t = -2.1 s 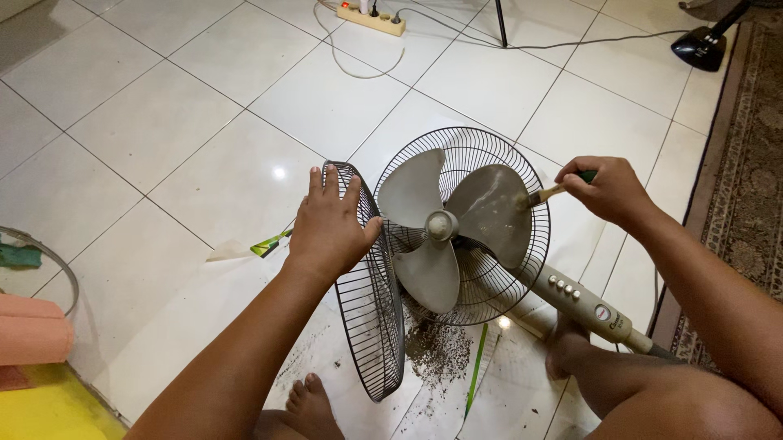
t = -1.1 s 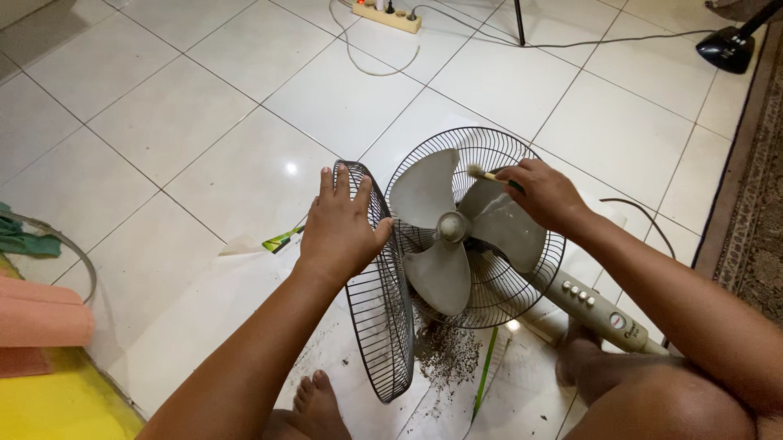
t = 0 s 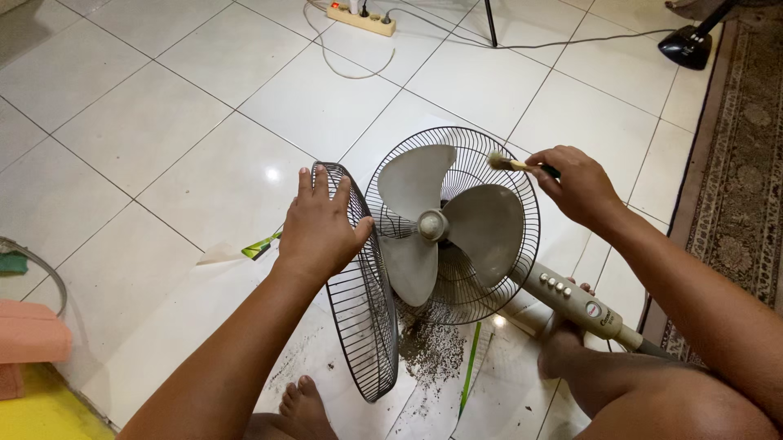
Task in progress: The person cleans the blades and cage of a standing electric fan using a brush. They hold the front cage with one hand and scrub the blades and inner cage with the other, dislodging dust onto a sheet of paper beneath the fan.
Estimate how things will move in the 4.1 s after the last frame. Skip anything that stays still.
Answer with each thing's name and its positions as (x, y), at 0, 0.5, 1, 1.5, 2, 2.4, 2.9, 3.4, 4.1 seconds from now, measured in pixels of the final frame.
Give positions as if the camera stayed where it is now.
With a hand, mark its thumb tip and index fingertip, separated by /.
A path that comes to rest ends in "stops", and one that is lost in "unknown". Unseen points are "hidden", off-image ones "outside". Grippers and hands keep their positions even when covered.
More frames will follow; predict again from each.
green-handled paintbrush: (522, 166) (500, 183) (459, 195) (447, 202) (444, 193) (446, 189) (461, 155) (433, 208) (420, 242)
right hand: (532, 174)/(532, 166) (512, 192)/(507, 182) (473, 206)/(463, 193) (452, 206)/(445, 197) (450, 196)/(450, 195) (456, 194)/(453, 187) (473, 167)/(468, 160) (436, 214)/(435, 203) (418, 243)/(421, 240)

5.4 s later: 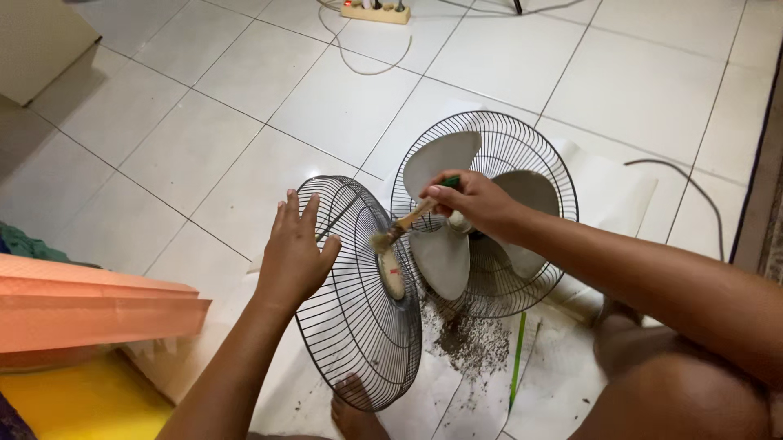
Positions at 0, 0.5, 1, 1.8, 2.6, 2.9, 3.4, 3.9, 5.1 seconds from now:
green-handled paintbrush: (414, 215) (407, 221) (413, 219) (394, 181) (422, 203) (427, 209) (403, 200) (398, 205) (425, 209)
black wire front fan cage: (362, 291) (369, 288) (373, 284) (382, 279) (381, 280) (377, 280) (379, 286) (381, 285) (392, 292)
left hand: (336, 237)/(311, 194) (336, 234)/(311, 192) (348, 229)/(323, 185) (337, 197)/(328, 174) (340, 193)/(326, 171) (319, 192)/(324, 175) (318, 195)/(326, 176) (315, 197)/(334, 180) (347, 214)/(345, 187)
right hand: (432, 192)/(424, 202) (414, 204)/(411, 212) (420, 202)/(414, 206) (415, 179)/(398, 174) (440, 197)/(428, 196) (435, 203)/(427, 203) (431, 193)/(414, 190) (425, 199)/(411, 194) (441, 204)/(432, 201)

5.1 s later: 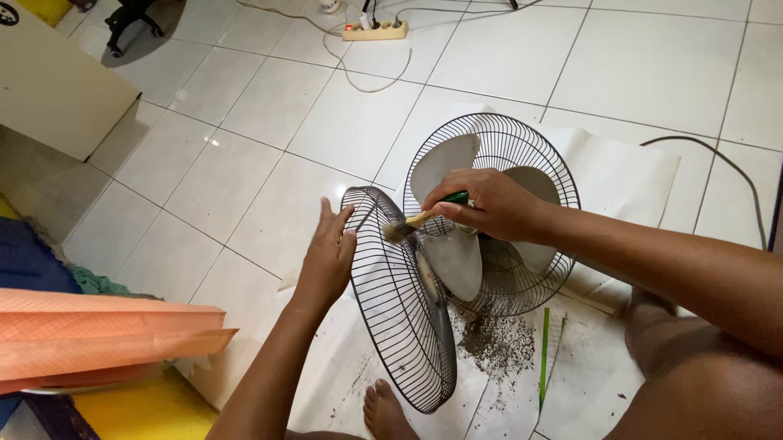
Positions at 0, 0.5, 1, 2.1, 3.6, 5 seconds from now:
green-handled paintbrush: (421, 219) (432, 235) (436, 220) (417, 240) (502, 211) (506, 198)
black wire front fan cage: (401, 299) (410, 302) (406, 295) (373, 303) (378, 320) (371, 295)
left hand: (351, 229)/(350, 204) (357, 241)/(361, 220) (370, 240)/(355, 219) (359, 264)/(355, 246) (356, 229)/(356, 242) (349, 263)/(337, 263)
right hand: (435, 213)/(428, 210) (437, 233)/(433, 227) (440, 202)/(438, 204) (420, 247)/(413, 239) (523, 227)/(511, 209) (518, 200)/(508, 192)

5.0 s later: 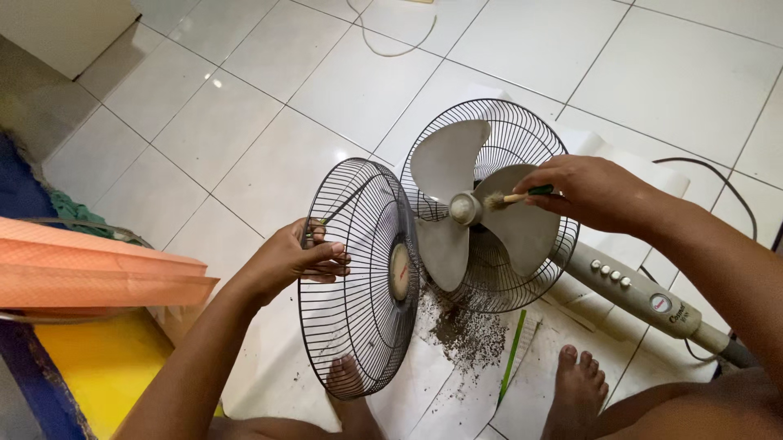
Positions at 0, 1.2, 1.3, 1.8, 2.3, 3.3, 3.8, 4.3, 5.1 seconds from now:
green-handled paintbrush: (516, 198) (393, 207) (394, 207) (406, 221) (417, 234) (531, 188) (533, 229) (503, 231) (484, 214)
black wire front fan cage: (360, 277) (370, 275) (367, 275) (367, 276) (369, 276) (366, 285) (353, 290) stops
left hand: (341, 242)/(328, 239) (366, 255)/(319, 194) (362, 252)/(315, 193) (353, 248)/(308, 193) (351, 247)/(318, 192) (356, 242)/(336, 202) (353, 246)/(334, 203) (349, 246)/(328, 206) (349, 243)/(326, 204)
right hand: (529, 202)/(520, 192) (412, 225)/(399, 206) (415, 226)/(401, 207) (424, 238)/(411, 222) (427, 248)/(415, 232) (535, 187)/(534, 179) (537, 221)/(534, 216) (511, 227)/(506, 224) (496, 224)/(491, 211)

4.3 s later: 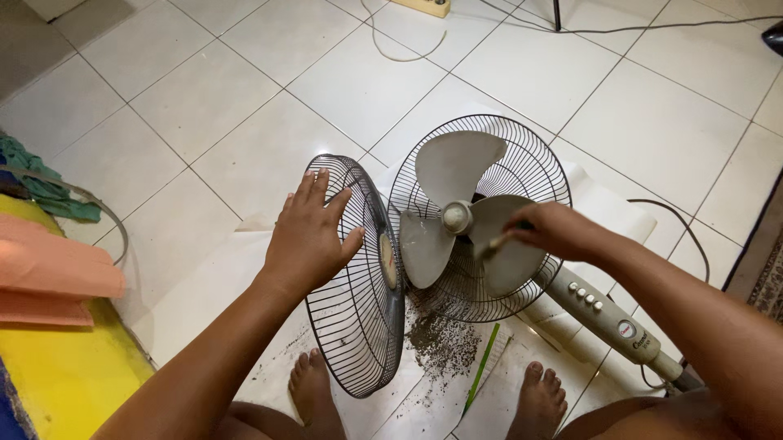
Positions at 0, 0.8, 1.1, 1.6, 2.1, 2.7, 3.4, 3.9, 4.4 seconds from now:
green-handled paintbrush: (502, 240) (485, 221) (487, 235) (459, 238) (486, 216) (453, 207) (434, 211) (549, 178) (600, 190)
left hand: (362, 230)/(343, 188) (361, 228)/(341, 186) (362, 225)/(342, 185) (363, 228)/(343, 189) (364, 226)/(344, 187) (375, 222)/(355, 183) (384, 223)/(366, 184) stops
right hand: (511, 236)/(505, 233) (497, 231)/(491, 219) (494, 243)/(488, 231) (472, 252)/(451, 240) (506, 211)/(495, 207) (467, 214)/(460, 203) (448, 213)/(441, 203) (568, 167)/(570, 162) (617, 176)/(620, 175)

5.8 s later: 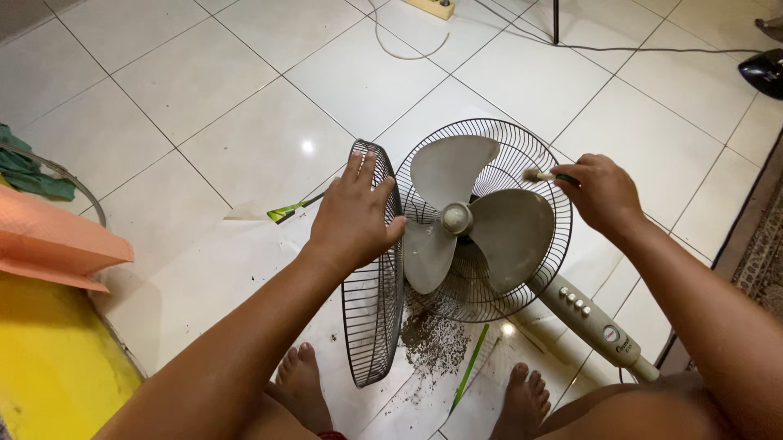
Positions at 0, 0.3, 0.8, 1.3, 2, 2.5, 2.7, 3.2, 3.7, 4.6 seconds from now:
green-handled paintbrush: (551, 177) (531, 176) (521, 176) (513, 182) (528, 176) (546, 141) (544, 135) (600, 150) (611, 206) (493, 276)
right hand: (557, 182)/(556, 173) (537, 174)/(537, 169) (514, 180)/(516, 178) (518, 183)/(516, 175) (533, 177)/(535, 172) (555, 143)/(559, 138) (556, 140)/(558, 136) (620, 139)/(620, 141) (628, 196)/(627, 190) (498, 285)/(494, 274)

